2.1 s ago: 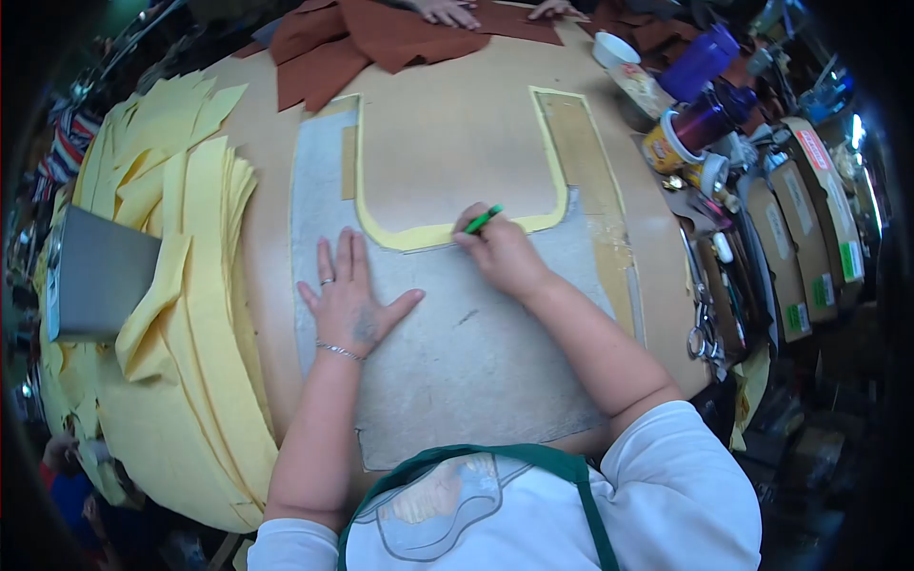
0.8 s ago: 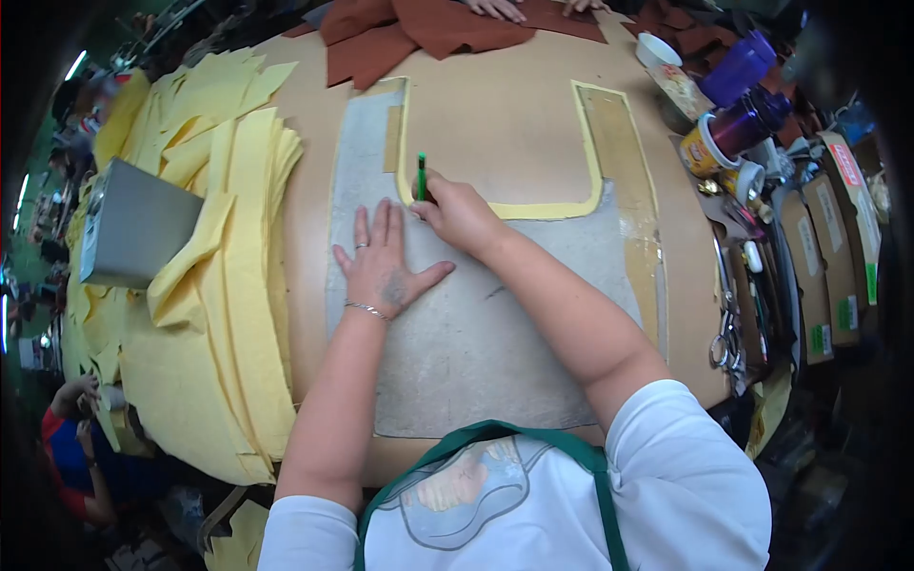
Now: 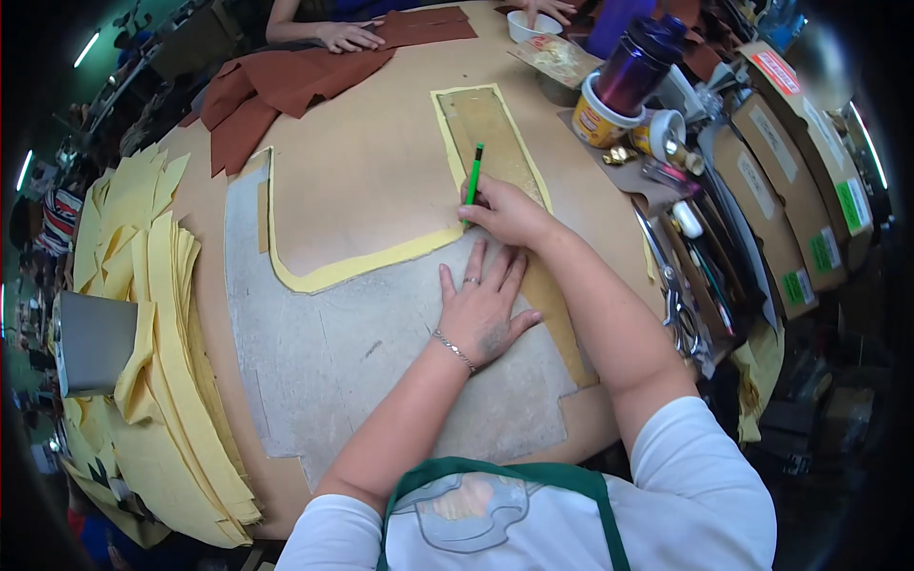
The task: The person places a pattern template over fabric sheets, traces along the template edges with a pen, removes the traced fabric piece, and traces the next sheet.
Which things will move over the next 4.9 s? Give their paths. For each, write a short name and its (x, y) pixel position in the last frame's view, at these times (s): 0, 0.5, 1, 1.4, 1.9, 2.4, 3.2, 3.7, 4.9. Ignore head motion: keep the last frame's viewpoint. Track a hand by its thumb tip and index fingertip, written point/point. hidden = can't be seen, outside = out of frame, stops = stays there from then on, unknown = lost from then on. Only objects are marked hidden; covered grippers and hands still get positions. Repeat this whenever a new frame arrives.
green pen: (473, 178) (446, 70) (395, 209) (417, 215) (446, 72) (471, 65) (523, 71) (550, 129) (610, 290)
left hand: (531, 319)/(517, 260) (534, 315)/(514, 254) (532, 316)/(512, 259) (535, 320)/(516, 263) (534, 317)/(512, 256) (477, 160)/(473, 139) (490, 163)/(463, 123) (497, 168)/(473, 131) (551, 308)/(545, 228)
right hand: (462, 215)/(467, 203) (435, 96)/(439, 91) (377, 234)/(382, 224) (406, 244)/(406, 233) (435, 99)/(439, 93) (447, 75)/(453, 75) (497, 75)/(506, 74) (522, 132)/(529, 128) (586, 283)/(593, 277)

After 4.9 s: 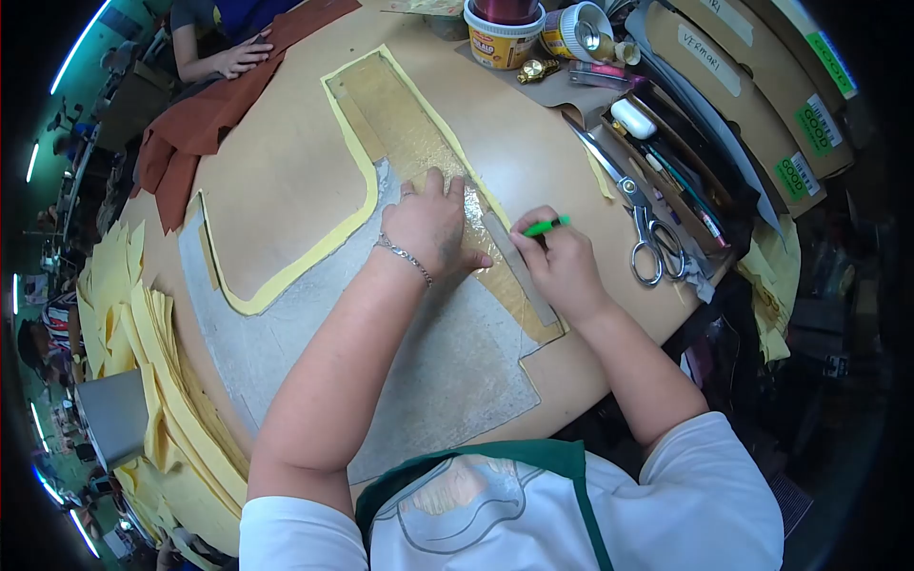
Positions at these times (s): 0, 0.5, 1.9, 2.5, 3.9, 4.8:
green pen: (543, 227) (539, 225) (564, 255) (603, 256) hidden (607, 258)
grey cardboard pattern template: (407, 343) (407, 343) (374, 296) (400, 286) hidden (447, 290)
yellow fabric sheet: (314, 257) (314, 257) (314, 257) (314, 257) outside outside
left hand: (482, 264)/(452, 178) (480, 262)/(453, 176) (263, 401)/(246, 398) (235, 424)/(239, 420) outside (216, 494)/(211, 498)
right hand: (509, 227)/(517, 217) (505, 222)/(517, 210) (564, 282)/(562, 274) (572, 284)/(588, 269) unknown

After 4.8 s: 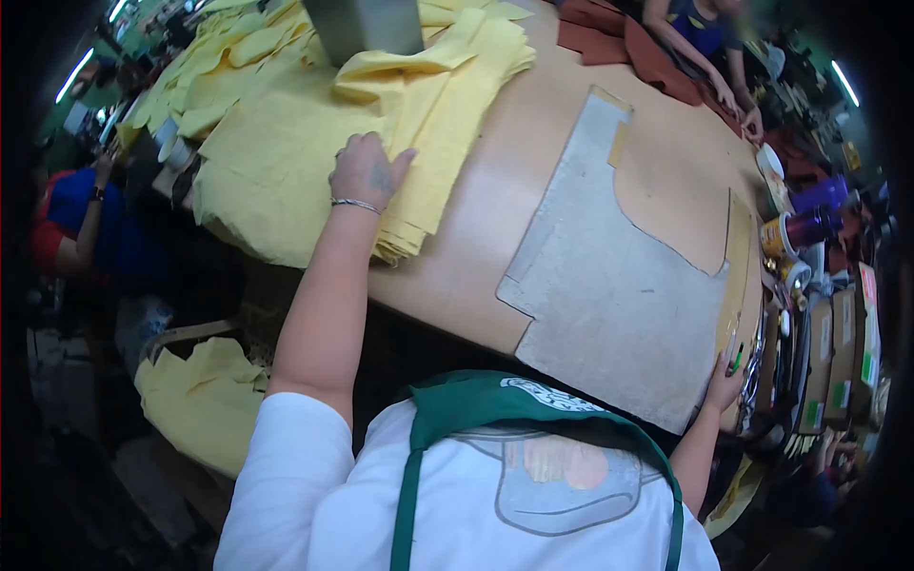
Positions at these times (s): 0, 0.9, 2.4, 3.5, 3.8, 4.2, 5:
green pen: (737, 358) (733, 361) (747, 331) (813, 347) (861, 424) (837, 416) (812, 498)
grey cardboard pattern template: (628, 293) (651, 363) (622, 382) (773, 352) (796, 349) (816, 305) (801, 328)
yellow fabric sheet: (336, 150) (538, 222) (643, 258) (618, 253) (611, 252) (603, 260) (611, 262)
left hand: (404, 155)/(373, 151) (739, 277)/(733, 245) (622, 295)/(627, 252) unknown
right hand: (723, 354)/(731, 365) (723, 357)/(730, 366) (732, 327)/(740, 332) (792, 347)/(803, 331) (848, 402)/(856, 398) (836, 386)/(843, 391) (810, 470)/(816, 474)

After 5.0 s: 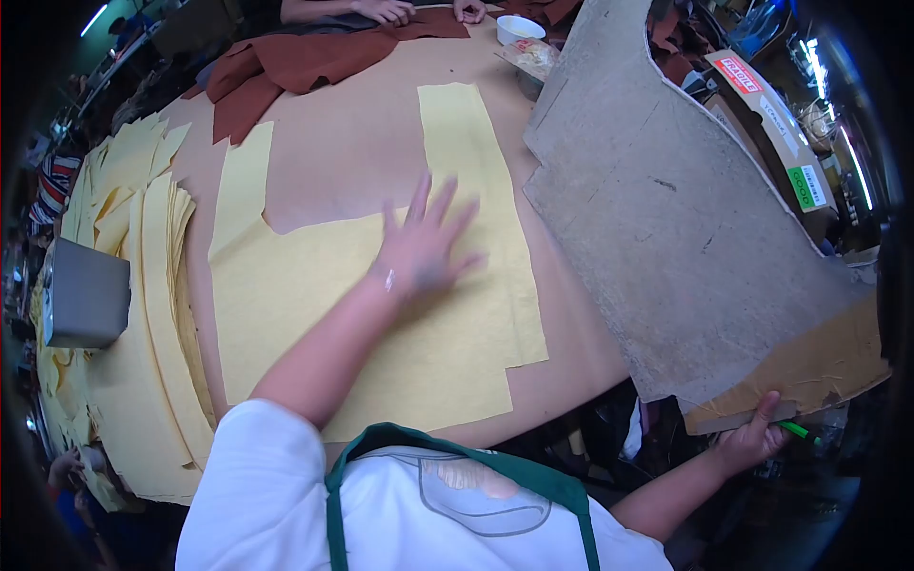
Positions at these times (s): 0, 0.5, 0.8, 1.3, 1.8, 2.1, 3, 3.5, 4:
green pen: (795, 430) (849, 448) (850, 412) (566, 249) (538, 238) (537, 249) (553, 244) stops
grey cardboard pattern template: (664, 214) (689, 228) (609, 278) (367, 361) (365, 339) (376, 337) (345, 347) stops
yellow fabric sheet: (386, 314) (384, 312) (362, 219) stops
left hand: (470, 260)/(459, 202) (455, 376)/(432, 310) (244, 328)/(282, 271) (232, 357)/(215, 324) (251, 345)/(227, 312) (253, 351)/(232, 314) (258, 353)/(224, 315) (264, 360)/(226, 321) (263, 359)/(226, 320)
right hand: (775, 398)/(790, 389) (834, 425)/(840, 407) (825, 404)/(838, 383) (539, 269)/(549, 256) (518, 259)/(540, 236) (524, 267)/(541, 239) (535, 264)/(551, 243) (542, 262)/(552, 247) (538, 269)/(551, 255)

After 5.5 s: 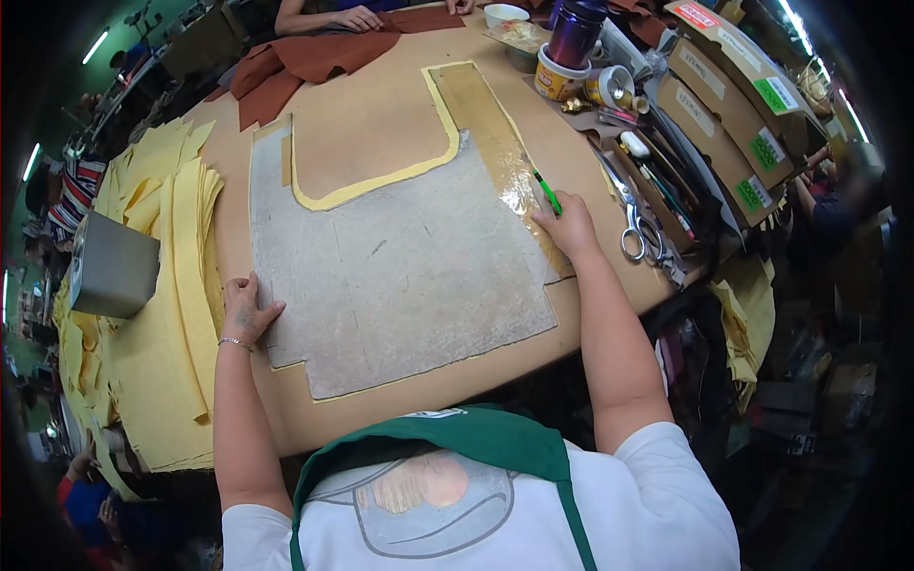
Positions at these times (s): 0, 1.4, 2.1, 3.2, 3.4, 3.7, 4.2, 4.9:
green pen: (548, 196) (560, 189) (536, 162) (243, 208) (241, 151) (249, 108) (237, 272) (243, 147)
left hand: (279, 307)/(250, 275) (283, 305)/(247, 274) (334, 294)/(314, 262) (333, 300)/(310, 263) (334, 298)/(310, 259) (333, 297)/(311, 258) (336, 299)/(311, 268) (333, 298)/(308, 259)
right hand: (534, 218)/(551, 196) (546, 216)/(551, 192) (512, 160)/(510, 161) (245, 238)/(249, 230) (242, 178)/(246, 173) (245, 127)/(248, 123) (244, 300)/(243, 290) (243, 173)/(246, 163)

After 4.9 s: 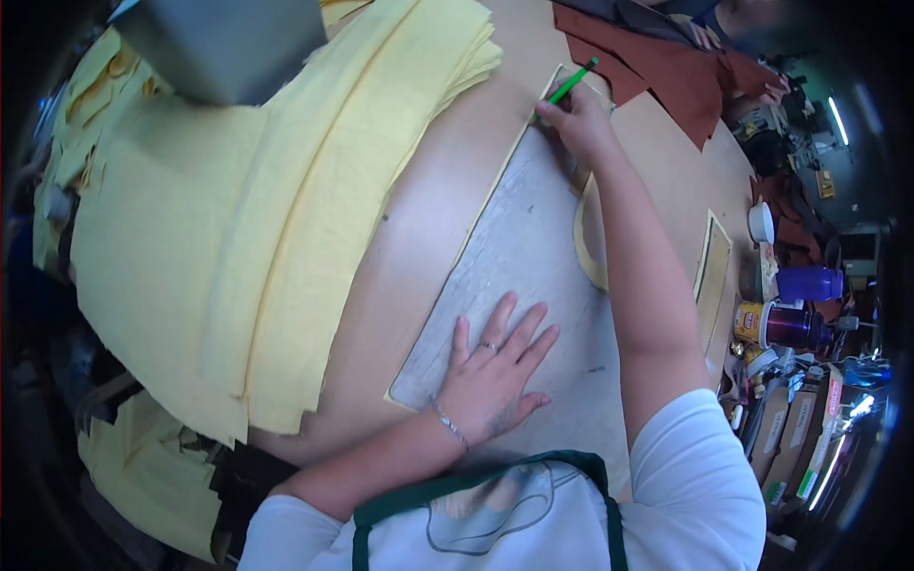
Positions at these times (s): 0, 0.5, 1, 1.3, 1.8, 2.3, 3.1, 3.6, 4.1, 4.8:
green pen: (570, 84) (616, 62) (633, 80) (627, 73) (646, 119) (641, 114) (614, 257) (662, 297) (650, 302) (732, 234)
left hand: (545, 400)/(554, 333) (562, 366)/(563, 310) (592, 132)/(592, 112) (593, 135)/(593, 114) (595, 136)/(594, 113) (595, 137)/(594, 113) (578, 363)/(591, 328) (574, 379)/(592, 324) stops
right hand: (537, 105)/(548, 98) (590, 57)/(593, 58) (599, 78)/(606, 75) (604, 83)/(611, 81) (624, 119)/(631, 121) (621, 120)/(630, 120) (594, 263)/(608, 259) (644, 307)/(653, 295) (639, 305)/(644, 301) (715, 242)/(718, 240)

